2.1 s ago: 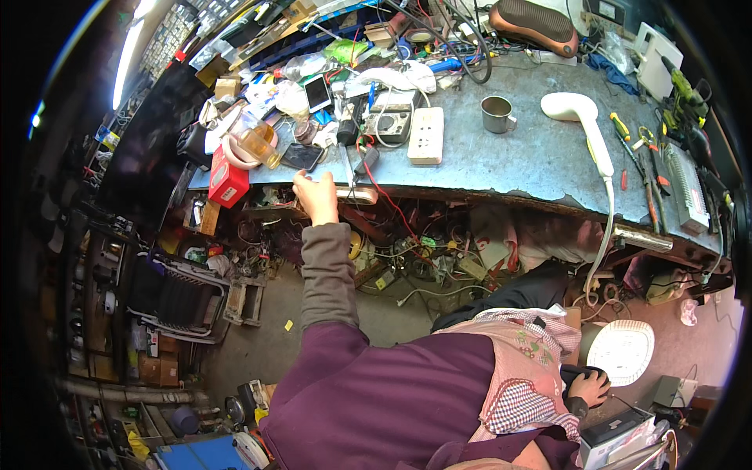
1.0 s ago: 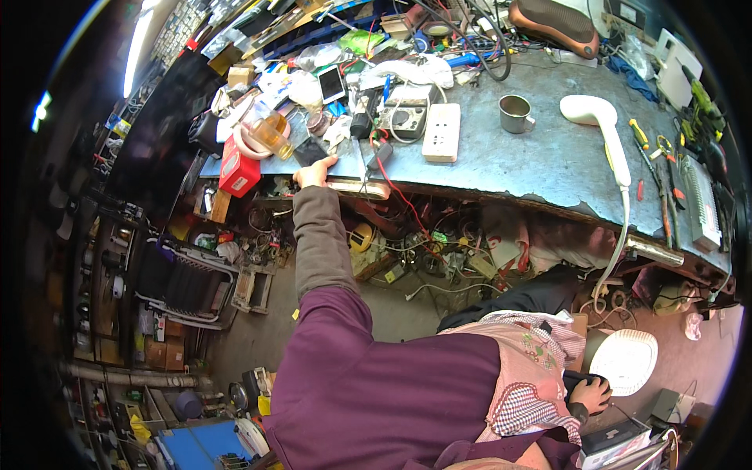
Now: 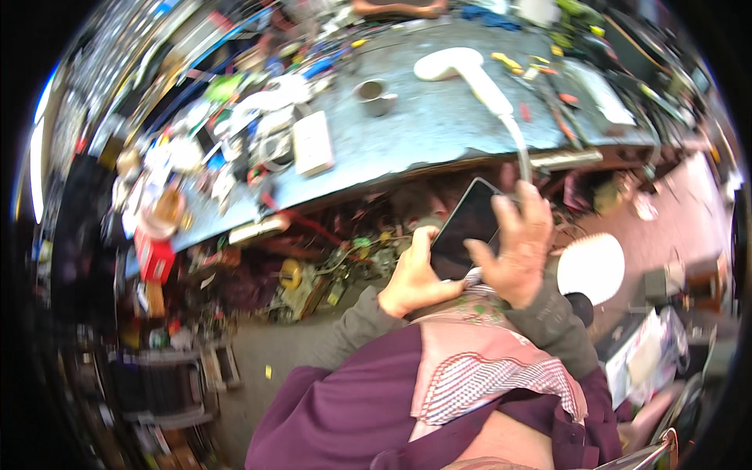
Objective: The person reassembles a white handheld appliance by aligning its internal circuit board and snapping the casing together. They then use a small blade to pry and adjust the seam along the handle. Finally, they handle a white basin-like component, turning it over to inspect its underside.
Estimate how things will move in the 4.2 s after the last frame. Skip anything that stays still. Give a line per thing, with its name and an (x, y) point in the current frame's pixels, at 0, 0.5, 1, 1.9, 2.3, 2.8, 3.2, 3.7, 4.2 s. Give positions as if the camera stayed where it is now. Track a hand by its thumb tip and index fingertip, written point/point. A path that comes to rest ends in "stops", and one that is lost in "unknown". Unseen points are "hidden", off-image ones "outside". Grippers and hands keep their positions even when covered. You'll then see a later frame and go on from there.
black smartphone: (468, 229) (382, 158) (346, 137) (360, 129) stops
wooden chair with slatted back: (530, 263) (530, 263) (530, 263) (554, 430) (557, 418) (557, 437) (543, 447) (527, 459) (511, 469)
left hand: (465, 283)/(440, 232) (387, 201)/(358, 170) (360, 148)/(320, 147) (445, 167)/(470, 128) (429, 186)/(455, 145) (443, 189)/(464, 154) (454, 194)/(474, 161) (450, 195)/(471, 159) (452, 195)/(462, 159)
right hand: (477, 240)/(502, 196) (589, 294)/(593, 279) (620, 424)/(631, 419) (585, 453)/(596, 449) (575, 458)/(584, 453) (565, 456)/(577, 452) (609, 452)/(614, 452) (632, 441)/(637, 442) outside

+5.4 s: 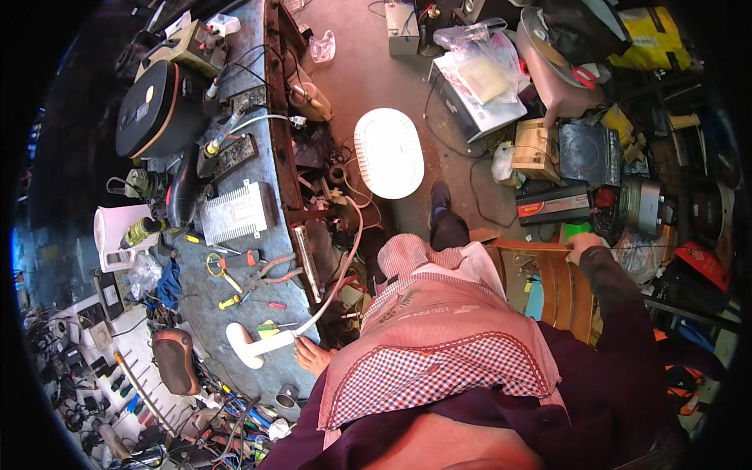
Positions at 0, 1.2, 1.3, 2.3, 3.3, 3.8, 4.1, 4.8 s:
wooden chair with slatted back: (557, 284) (493, 349) (494, 354) (524, 373) (526, 367) (515, 361) (476, 355) (455, 367)
left hand: (323, 340)/(300, 337) (318, 332)/(301, 323) (318, 331)/(299, 321) (293, 329)/(275, 321) (455, 273)/(462, 256) (547, 338)/(539, 338) (542, 340)/(531, 349) (552, 335)/(538, 340)
right hand: (568, 258)/(569, 243) (522, 359)/(523, 359) (516, 355)/(516, 355) (549, 363)/(552, 364) (537, 417)/(550, 410) (544, 422)/(548, 422) (540, 379)/(541, 375) (524, 365)/(529, 365)

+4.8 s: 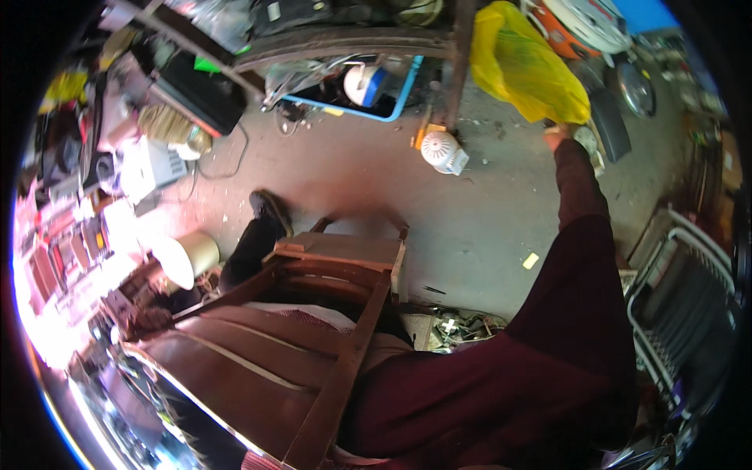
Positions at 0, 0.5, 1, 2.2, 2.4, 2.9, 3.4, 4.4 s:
wooden chair with slatted back: (276, 352) (287, 355) (306, 282) (238, 211) (254, 203) (230, 248) hidden hidden
small wooden stool with black pad and metal bracket: (597, 139) (559, 144) (442, 218) hidden hidden (144, 292) (218, 315) (225, 329)
left hand: (119, 322)/(138, 324) (133, 316)/(153, 327) (147, 314)/(155, 307) (306, 373)/(281, 346) (322, 369)/(293, 330) (185, 397)/(188, 403) (227, 411)/(229, 420) (243, 427)/(244, 436)
right hand: (544, 129)/(550, 119) (528, 175)/(538, 172) (460, 247)/(464, 241) (429, 136)/(443, 144) (336, 114)/(358, 119) (128, 244)/(129, 225) (224, 247)/(224, 245) (269, 284)/(258, 280)

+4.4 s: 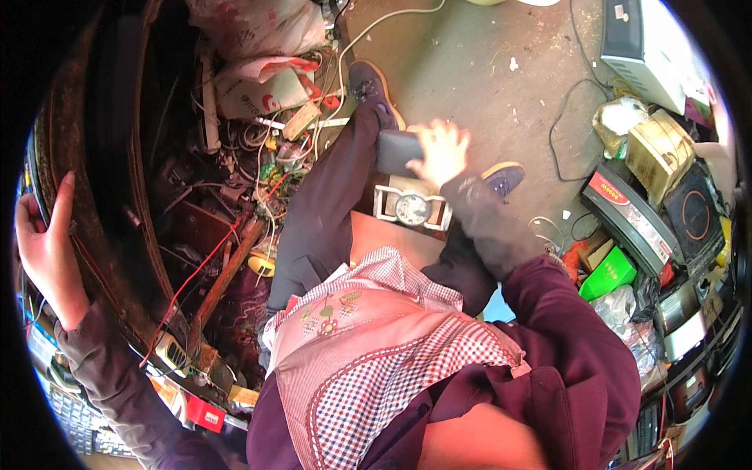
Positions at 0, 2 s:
left hand: (67, 187)/(49, 210) (98, 127)/(70, 99)
right hand: (412, 156)/(423, 127) (504, 237)/(517, 229)

